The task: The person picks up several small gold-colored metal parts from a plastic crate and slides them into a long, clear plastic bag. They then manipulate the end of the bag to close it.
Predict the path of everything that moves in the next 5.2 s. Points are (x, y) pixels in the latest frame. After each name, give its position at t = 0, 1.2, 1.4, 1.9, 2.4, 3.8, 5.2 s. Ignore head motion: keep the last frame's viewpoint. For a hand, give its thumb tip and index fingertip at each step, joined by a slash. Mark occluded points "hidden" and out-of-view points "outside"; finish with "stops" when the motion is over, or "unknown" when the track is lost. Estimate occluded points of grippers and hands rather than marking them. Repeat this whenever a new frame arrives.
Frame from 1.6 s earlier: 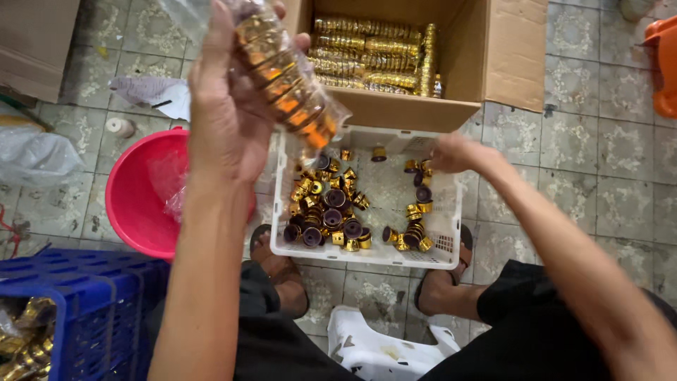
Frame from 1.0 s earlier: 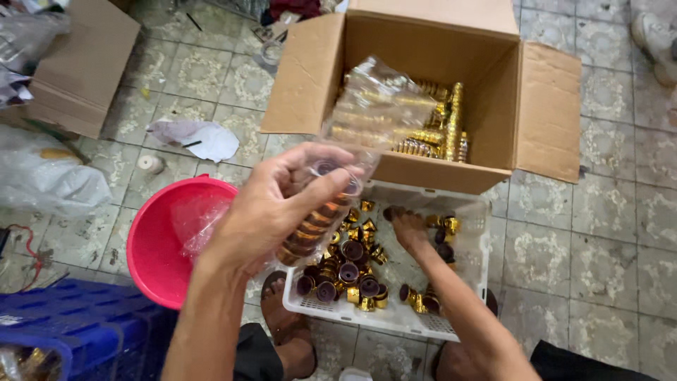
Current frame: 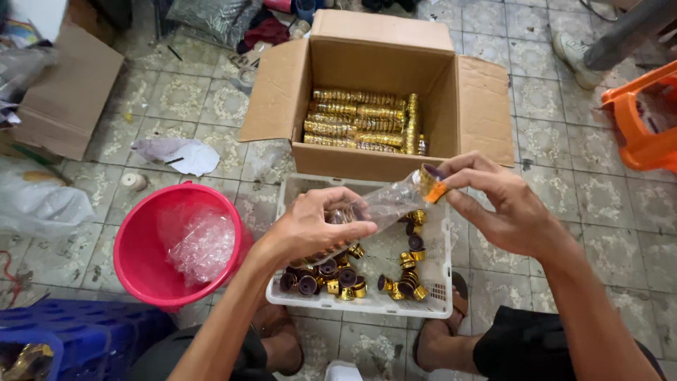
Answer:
clear plastic bag of stacked gold caps: (358, 220) (357, 223) (365, 221) (374, 227) (384, 236) (358, 159) (202, 122)
gold cap with dark inside: (429, 184) (400, 207) (388, 217) (391, 209) (399, 218) (358, 141) hidden
left hand: (374, 228)/(366, 217) (380, 235)/(379, 206) (387, 235)/(386, 203) (405, 223)/(404, 197) (412, 202)/(418, 204) (332, 141)/(362, 123) (140, 101)/(186, 85)
right hand: (449, 198)/(434, 192) (419, 223)/(416, 207) (415, 238)/(437, 232) (410, 220)/(414, 229) (418, 215)/(405, 208) (370, 228)/(392, 177) (354, 222)/(341, 203)

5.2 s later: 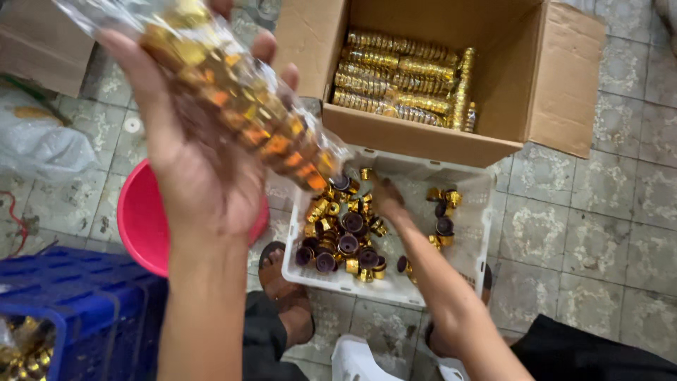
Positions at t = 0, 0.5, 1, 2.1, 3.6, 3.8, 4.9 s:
clear plastic bag of stacked gold caps: (227, 90) (249, 85) (318, 95) (432, 197) (425, 181) (422, 179) (448, 257)
gold cap with dark inside: (366, 174) hidden hidden (526, 198) (476, 221) (474, 224) (557, 215)
left hand: (120, 51)/(202, 21) (165, 59)/(239, 23) (268, 71)/(332, 47) (442, 159)/(459, 158) (420, 143)/(443, 140) (415, 140)/(438, 135) (484, 240)/(489, 232)
right hand: (382, 196)/(369, 172) (367, 186)/(369, 185) (379, 190)/(380, 185) (533, 212)/(474, 197) (484, 233)/(426, 239) (481, 236)/(421, 242) (575, 226)/(577, 187)

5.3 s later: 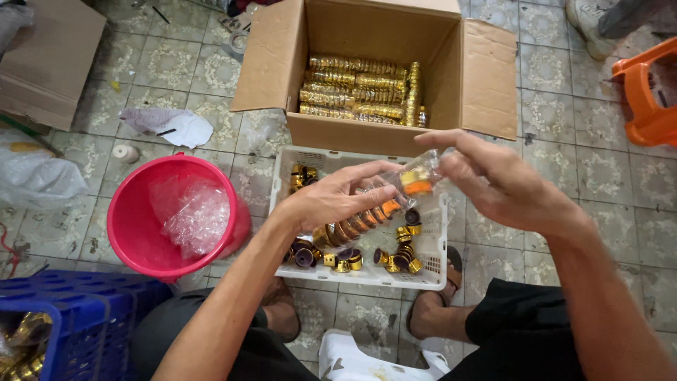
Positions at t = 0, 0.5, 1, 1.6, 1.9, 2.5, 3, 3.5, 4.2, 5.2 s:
clear plastic bag of stacked gold caps: (372, 210) (371, 215) (370, 209) (370, 208) (377, 219) (394, 192) (384, 215) (385, 202) (379, 213) (375, 214)
gold cap with dark inside: (416, 181) (403, 197) (393, 190) (394, 186) (413, 195) (411, 181) (413, 193) (414, 178) (404, 183) hidden
left hand: (394, 192)/(411, 180) (393, 195)/(413, 188) (397, 213)/(415, 182) (397, 202)/(411, 164) (393, 182)/(419, 195) (419, 217)/(422, 174) (397, 192)/(426, 192) (400, 222)/(421, 196) (398, 204)/(424, 182) (395, 182)/(419, 184)
right hand: (439, 176)/(418, 144) (412, 191)/(391, 154) (406, 213)/(400, 141) (417, 201)/(402, 127) (430, 174)/(415, 122) (436, 145)/(420, 118) (432, 211)/(422, 125) (433, 194)/(432, 125) (432, 188)/(415, 128) (420, 170)/(409, 132)

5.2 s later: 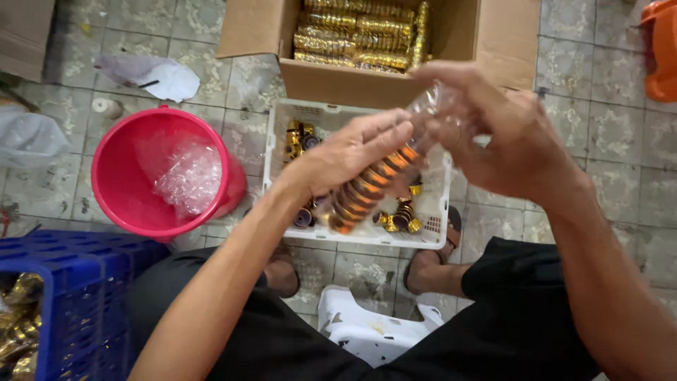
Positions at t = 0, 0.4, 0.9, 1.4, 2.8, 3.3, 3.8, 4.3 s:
clear plastic bag of stacked gold caps: (381, 171) (354, 159) (321, 107) (326, 56) (341, 153) (321, 174) (317, 158) (292, 140)
gold cap with dark inside: (412, 173) (412, 173) (412, 173) (413, 159) hidden hidden hidden hidden
left hand: (406, 133)/(431, 137) (385, 128)/(396, 147) (331, 78)/(355, 69) (328, 55)/(351, 36) (372, 151)/(387, 67) (365, 144)/(373, 71) (338, 118)/(351, 27) (308, 102)/outside
right hand: (433, 120)/(424, 74) (470, 106)/(485, 26) (418, 134)/(422, 143) (409, 183)/(407, 183) (368, 173)/(393, 151) (364, 136)/(359, 121) (341, 152)/(350, 125) (301, 114)/(315, 90)

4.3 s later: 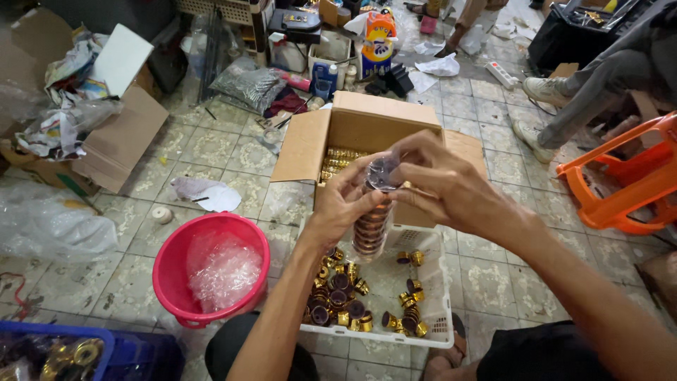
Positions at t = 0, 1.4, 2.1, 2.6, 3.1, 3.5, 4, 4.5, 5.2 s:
clear plastic bag of stacked gold caps: (374, 212) (386, 211) (410, 229) (418, 219) (421, 215) (419, 220) (422, 223) (420, 219) (420, 208)
left hand: (385, 193)/(384, 152) (409, 237)/(393, 170) (431, 237)/(426, 205) (427, 237)/(428, 205) (432, 238)/(403, 208) (434, 241)/(409, 212) (426, 246)/(407, 216) (435, 241)/(417, 215) (432, 231)/(417, 207)
right hand: (390, 195)/(393, 186) (389, 196)/(401, 191) (430, 236)/(425, 176) (487, 211)/(499, 201) (453, 232)/(459, 212) (447, 219)/(446, 220) (446, 222)/(447, 223) (440, 216)/(448, 218) (423, 215)/(450, 202)

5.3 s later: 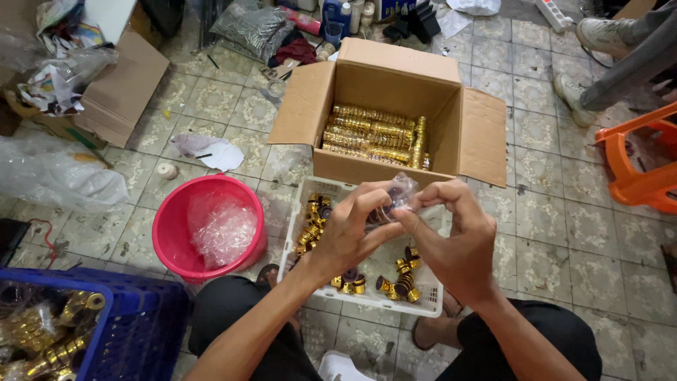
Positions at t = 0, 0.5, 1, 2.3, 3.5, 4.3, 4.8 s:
clear plastic bag of stacked gold caps: (391, 202) (391, 199) (389, 197) (367, 268) (367, 279) (360, 284) (355, 287)
left hand: (407, 227)/(391, 201) (403, 219)/(387, 198) (404, 214)/(387, 191) (385, 259)/(394, 206) (388, 280)/(414, 206) (387, 285)/(414, 204) (383, 283)/(414, 203)
right hand: (397, 211)/(423, 198) (391, 208)/(422, 195) (395, 193)/(395, 197) (410, 247)/(410, 240) (404, 261)/(381, 241) (393, 269)/(371, 268) (413, 264)/(364, 280)

